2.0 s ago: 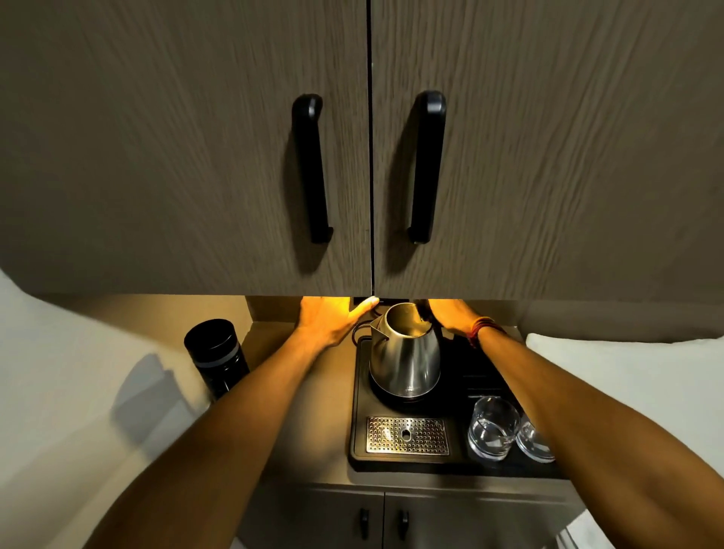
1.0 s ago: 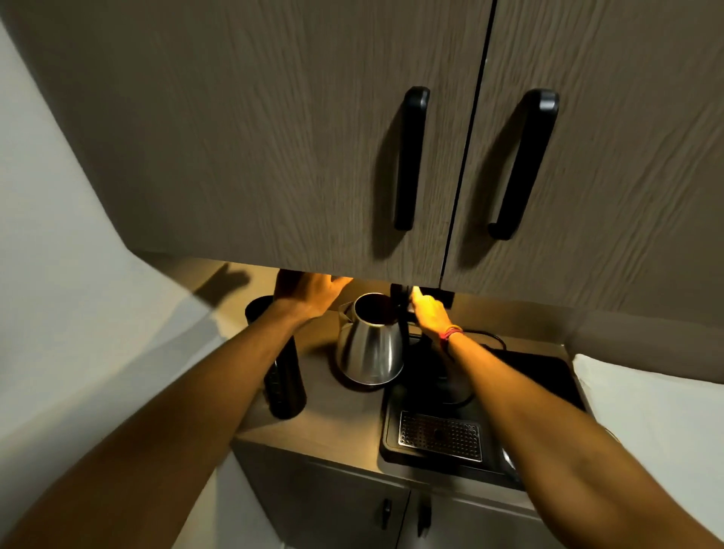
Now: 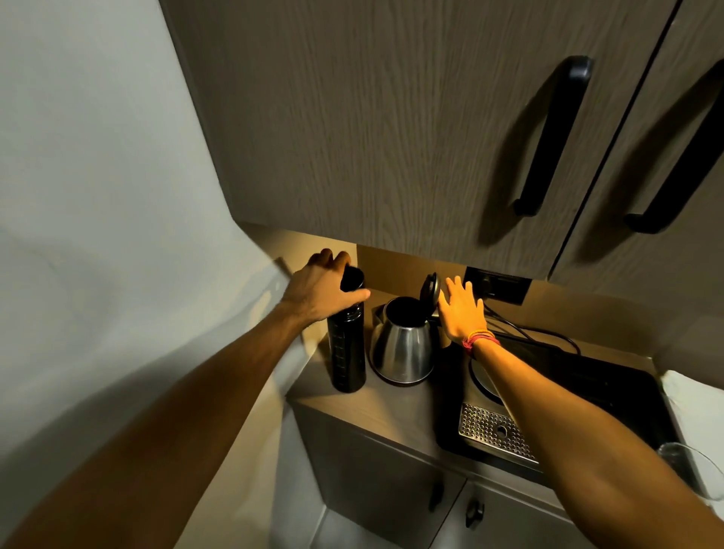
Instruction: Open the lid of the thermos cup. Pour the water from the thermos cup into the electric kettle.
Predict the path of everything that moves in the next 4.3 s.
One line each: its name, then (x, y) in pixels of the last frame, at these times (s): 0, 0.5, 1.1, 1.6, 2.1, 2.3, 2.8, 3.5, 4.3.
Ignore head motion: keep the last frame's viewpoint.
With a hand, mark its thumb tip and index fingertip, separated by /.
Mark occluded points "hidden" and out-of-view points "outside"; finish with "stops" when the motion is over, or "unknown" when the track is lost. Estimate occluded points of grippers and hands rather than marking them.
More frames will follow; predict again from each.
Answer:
round black thermos lid: (348, 280) (402, 392) (396, 400) stops
left hand: (366, 291)/(343, 262) (409, 409)/(403, 372) (394, 329)/(369, 301) (369, 337)/(347, 312) (380, 336)/(361, 309) (384, 335)/(366, 310) (389, 338)/(363, 315) (381, 342)/(358, 315) (377, 340)/(358, 313)

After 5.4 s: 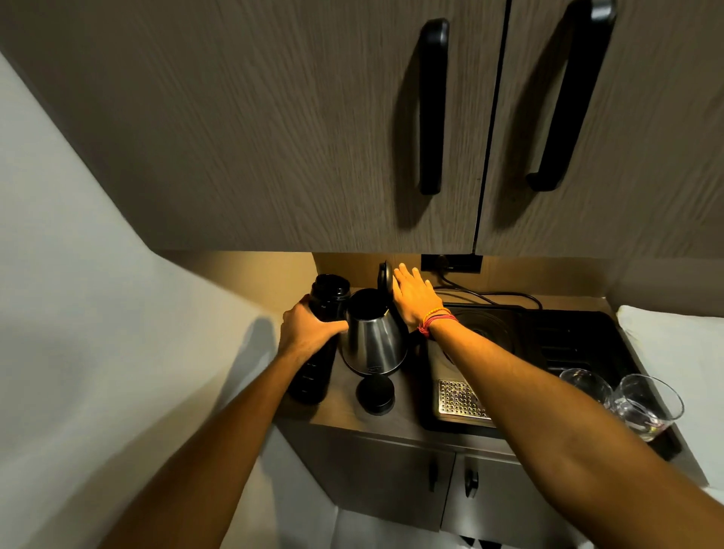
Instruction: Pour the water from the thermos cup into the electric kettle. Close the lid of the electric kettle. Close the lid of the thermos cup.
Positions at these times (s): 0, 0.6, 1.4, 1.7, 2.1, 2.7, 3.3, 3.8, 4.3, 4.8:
stainless steel electric kettle: (372, 335) (367, 337) (362, 337) (362, 337) (362, 337) (362, 337) (362, 337) (362, 337) (368, 336) (392, 307)
black thermos cup: (319, 342) (302, 345) (298, 339) (298, 339) (298, 339) (298, 339) (304, 347) (305, 346) (303, 339) (303, 339)
round black thermos lid: (376, 394) (376, 394) (376, 394) (376, 394) (376, 394) (385, 376) (292, 291) (292, 297) stops
left hand: (347, 325)/(326, 306) (326, 334)/(294, 319) (368, 338)/(348, 287) (366, 345)/(349, 290) (377, 350)/(359, 306) (398, 385)/(378, 349) (302, 300)/(278, 280) (281, 292)/(322, 270) (378, 345)/(353, 288) (410, 306)/(379, 266)
right hand: (401, 302)/(396, 275) (360, 300)/(375, 294) (370, 300)/(372, 281) (370, 301)/(372, 282) (376, 304)/(379, 281) (374, 312)/(377, 282) (295, 343)/(305, 295) (306, 351)/(311, 294) (404, 317)/(403, 299) (445, 278)/(442, 278)

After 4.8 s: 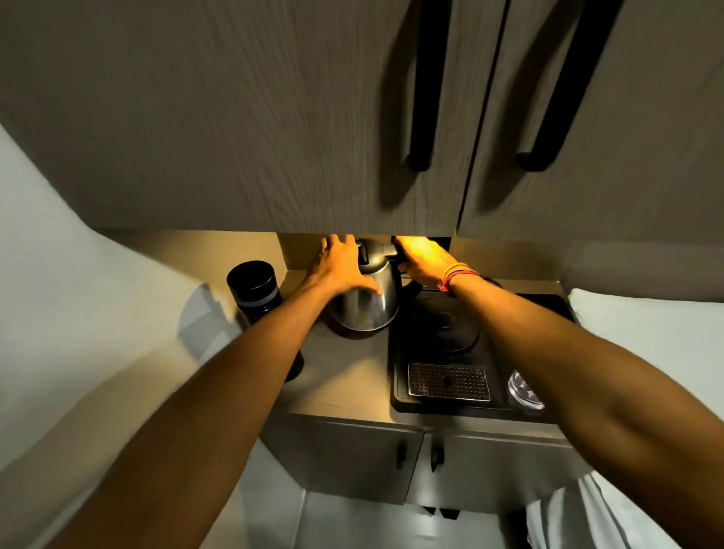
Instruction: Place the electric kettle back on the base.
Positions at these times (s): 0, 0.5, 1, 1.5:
stainless steel electric kettle: (365, 292) (446, 300) (456, 306) (463, 306)
left hand: (383, 291)/(350, 249) (469, 299)/(432, 256) (476, 305)/(440, 251) (477, 301)/(439, 247)
right hand: (418, 262)/(415, 262) (490, 275)/(483, 262) (493, 285)/(502, 246) (506, 290)/(515, 258)

